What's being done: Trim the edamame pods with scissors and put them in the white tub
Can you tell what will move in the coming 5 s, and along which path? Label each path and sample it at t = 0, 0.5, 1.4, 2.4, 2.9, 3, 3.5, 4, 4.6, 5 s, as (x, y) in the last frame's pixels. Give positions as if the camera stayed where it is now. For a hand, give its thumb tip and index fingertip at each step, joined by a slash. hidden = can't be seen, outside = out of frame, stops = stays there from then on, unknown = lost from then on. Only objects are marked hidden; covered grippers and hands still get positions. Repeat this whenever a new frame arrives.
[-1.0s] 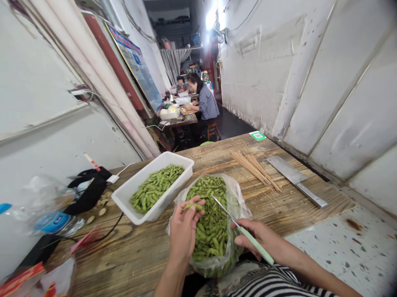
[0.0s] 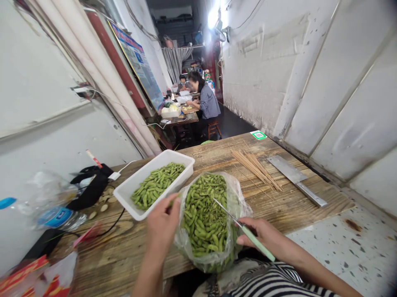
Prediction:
green edamame pod: hidden hidden (205, 205) (210, 215) (211, 216) (209, 209) (208, 206) (214, 213) hidden hidden
left hand: (178, 199)/(179, 193) (204, 205)/(202, 208) (210, 204)/(211, 203) (216, 214)/(216, 224) (217, 214)/(216, 221) (213, 211)/(213, 212) (210, 208)/(206, 204) (217, 212)/(218, 212) (170, 191)/(173, 183) (202, 212)/(205, 212)
right hand: (236, 241)/(239, 237) (236, 237)/(236, 232) (235, 243)/(234, 233) (234, 244)/(242, 237) (235, 241)/(242, 239) (237, 237)/(239, 233) (240, 249)/(237, 244) (234, 244)/(236, 241) (236, 239)/(238, 236) (236, 239)/(235, 232)

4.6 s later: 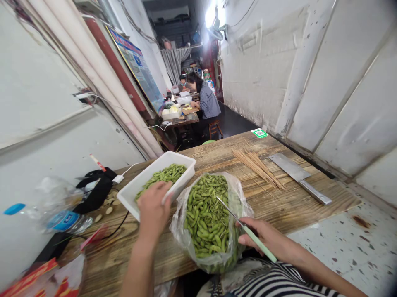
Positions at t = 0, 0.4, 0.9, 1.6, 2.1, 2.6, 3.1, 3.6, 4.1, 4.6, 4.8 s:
green edamame pod: hidden hidden hidden (210, 209) (210, 206) (214, 214) (215, 216) hidden hidden hidden hidden
left hand: (171, 193)/(174, 185) (203, 212)/(207, 212) (206, 209)/(209, 209) (214, 209)/(214, 207) (211, 206)/(211, 201) (217, 212)/(216, 208) (217, 213)/(218, 214) (172, 194)/(174, 193) (210, 213)/(212, 218) (218, 214)/(219, 224) (218, 215)/(220, 225)
right hand: (237, 239)/(240, 236) (238, 239)/(237, 232) (238, 240)/(239, 235) (237, 243)/(237, 237) (236, 240)/(238, 234) (237, 247)/(235, 235) (237, 245)/(239, 242) (239, 236)/(241, 232) (239, 238)/(235, 228) (237, 250)/(236, 235) (237, 251)/(236, 236)

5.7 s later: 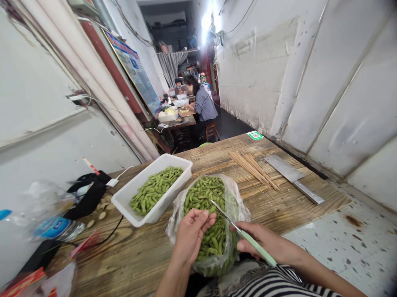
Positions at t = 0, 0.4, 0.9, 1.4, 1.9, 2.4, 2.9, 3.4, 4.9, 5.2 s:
left hand: (210, 212)/(206, 216) (214, 214)/(210, 218) (176, 201)/(175, 198) (197, 214)/(197, 212) (210, 216)/(210, 212) (214, 219)/(213, 215) (209, 212)/(205, 213) (213, 214)/(208, 218) (207, 215)/(209, 216) (207, 214)/(209, 217)
right hand: (236, 245)/(237, 244) (232, 244)/(236, 242) (234, 239)/(235, 235) (233, 242)/(234, 237) (234, 251)/(230, 239) (233, 249)/(235, 242) (237, 245)/(234, 241) (232, 245)/(236, 243) (234, 251)/(233, 242) (235, 254)/(232, 241)

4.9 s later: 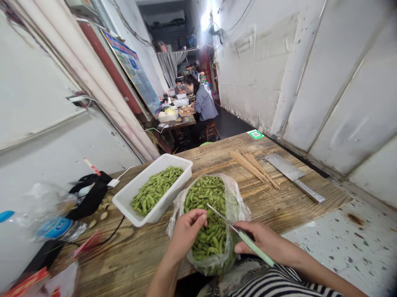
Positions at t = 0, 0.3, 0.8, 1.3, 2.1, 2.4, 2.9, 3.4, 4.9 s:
green edamame pod: hidden hidden hidden hidden hidden hidden hidden (196, 202) (202, 209)
left hand: (207, 214)/(209, 215) (207, 214)/(209, 217) (209, 212)/(207, 209) (206, 209)/(205, 208) (201, 216)/(203, 222) (162, 196)/(157, 182) (197, 211)/(200, 207) (196, 207)/(200, 199) (205, 208)/(206, 205)
right hand: (234, 250)/(233, 241) (235, 253)/(232, 240) (229, 246)/(235, 247) (233, 244)/(232, 237) (234, 250)/(237, 246) (238, 231)/(231, 235) (241, 227)/(233, 238) (236, 235)/(236, 241) (232, 241)/(234, 237)

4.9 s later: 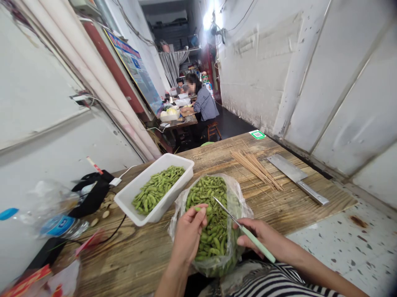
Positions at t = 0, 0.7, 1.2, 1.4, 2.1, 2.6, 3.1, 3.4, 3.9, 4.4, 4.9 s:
green edamame pod: (204, 210) (212, 218) hidden hidden hidden hidden hidden hidden hidden hidden hidden
left hand: (207, 209)/(208, 206) (215, 214)/(217, 224) (201, 214)/(198, 215) (210, 221)/(210, 217) (212, 218)/(214, 215) (211, 211)/(211, 210) unknown
right hand: (234, 243)/(236, 238) (235, 250)/(233, 240) (236, 245)/(236, 236) (237, 243)/(236, 238) (240, 253)/(236, 244) (238, 247)/(240, 246) (237, 249)/(235, 242) (237, 253)/(235, 242) (237, 244)/(240, 239) (237, 242)/(238, 237) (237, 247)/(236, 238)

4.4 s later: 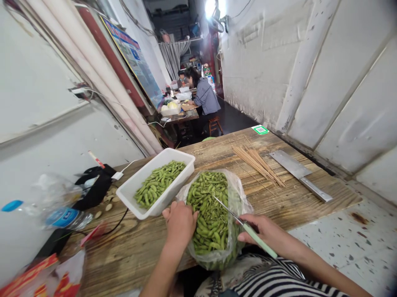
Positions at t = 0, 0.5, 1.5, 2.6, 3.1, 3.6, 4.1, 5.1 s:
green edamame pod: hidden hidden (216, 219) (211, 209) hidden hidden hidden hidden
left hand: (195, 212)/(192, 218) (200, 209)/(202, 206) (218, 211)/(215, 212) (210, 206)/(202, 215) (207, 207)/(206, 202) (215, 213)/(214, 216) stops
right hand: (237, 237)/(238, 232) (237, 242)/(236, 233) (235, 241)/(238, 239) (236, 247)/(235, 240) (238, 235)/(238, 232) (239, 246)/(239, 238) (238, 250)/(237, 243) (237, 250)/(235, 239)

